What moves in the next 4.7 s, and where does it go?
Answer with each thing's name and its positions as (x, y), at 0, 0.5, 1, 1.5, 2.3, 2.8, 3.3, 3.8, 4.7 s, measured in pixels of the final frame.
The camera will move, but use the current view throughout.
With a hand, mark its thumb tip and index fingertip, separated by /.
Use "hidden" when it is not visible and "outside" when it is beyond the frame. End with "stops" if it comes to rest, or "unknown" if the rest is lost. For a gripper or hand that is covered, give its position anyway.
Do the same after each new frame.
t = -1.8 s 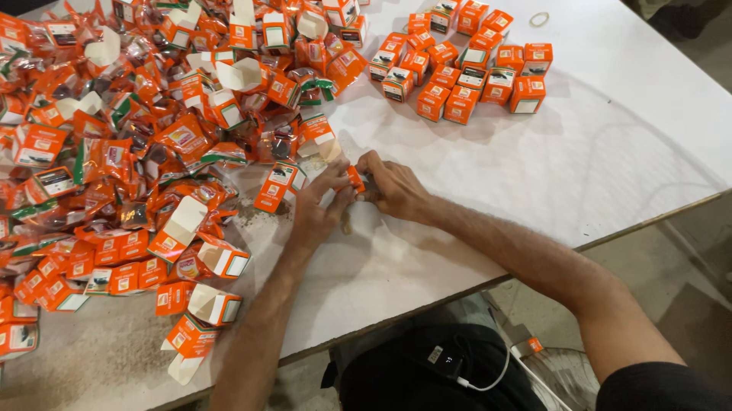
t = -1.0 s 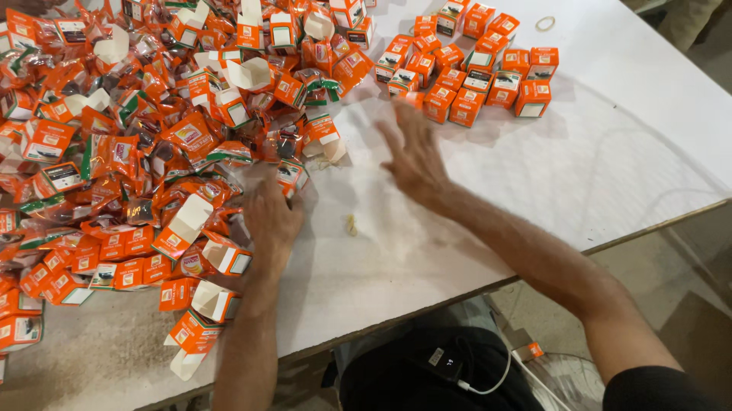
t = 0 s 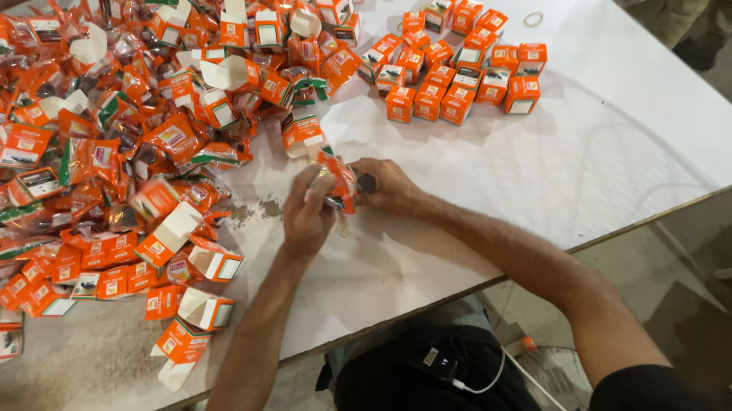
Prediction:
small orange carton: (359, 183) (356, 186) (338, 190) (342, 189) (349, 188) (402, 123) stops
small orange carton: hidden hidden hidden hidden (262, 183) (269, 171) (344, 184) (357, 187) (357, 188)
orange and clear plastic packet: (217, 158) (217, 158) (217, 158) (217, 158) (217, 158) (217, 158) (217, 158) (331, 191) (350, 181)
left hand: (333, 189)/(330, 172) (341, 174)/(332, 163) (329, 181)/(332, 171) (330, 176)/(331, 176) (346, 199)/(341, 191) (291, 182)/(279, 163) (246, 176)/(224, 152) (334, 199)/(323, 189) (344, 192)/(344, 168)
right hand: (352, 206)/(346, 174) (345, 205)/(341, 171) (352, 199)/(338, 172) (355, 199)/(341, 173) (348, 203)/(348, 180) (352, 186)/(355, 135) (346, 206)/(339, 167) (346, 208)/(338, 175) (343, 208)/(340, 165)

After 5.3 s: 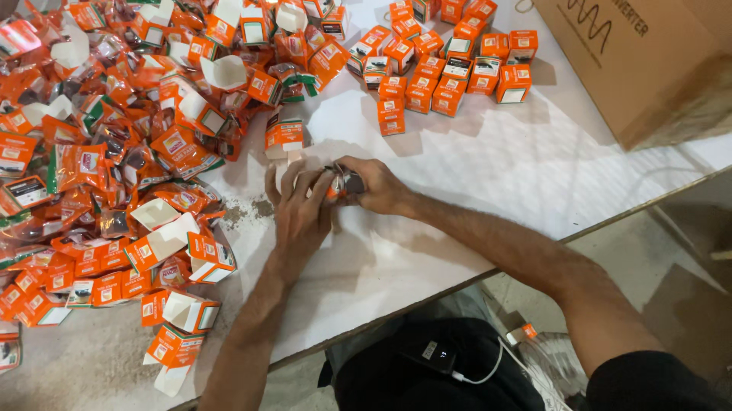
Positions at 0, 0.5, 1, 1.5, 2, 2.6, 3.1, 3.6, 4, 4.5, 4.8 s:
small orange carton: (345, 185) (334, 186) (330, 184) (335, 184) (337, 182) (366, 114) stops
small orange carton: (210, 257) (210, 257) (210, 257) (210, 257) (210, 257) (201, 260) (326, 204) (340, 178) (341, 181) (347, 188) (345, 193)
orange and clear plastic packet: hidden (187, 198) (187, 198) (187, 198) (187, 198) (187, 198) (187, 198) (259, 165) (283, 161) (340, 195) (336, 188)
orange and clear plastic packet: hidden hidden hidden hidden hidden hidden hidden (252, 139) (274, 128) stops
small orange carton: (284, 135) (284, 135) (284, 135) (284, 135) (284, 135) (284, 135) (284, 135) (292, 139) (313, 133) stops
left hand: (329, 197)/(330, 174) (326, 175)/(331, 163) (323, 184)/(329, 165) (321, 178)/(327, 159) (333, 192)/(329, 185) (228, 260)/(196, 253) (243, 214)/(169, 203) (274, 173)/(247, 141) (298, 175)/(279, 145) (330, 202)/(332, 174) (330, 192)/(326, 177)
right hand: (336, 203)/(332, 170) (342, 203)/(332, 160) (355, 196)/(330, 165) (352, 196)/(338, 172) (340, 197)/(343, 166) (338, 184)/(335, 134) (324, 224)/(316, 176) (329, 197)/(335, 155) (341, 198)/(335, 158) (343, 207)/(335, 173) (338, 209)/(333, 175)

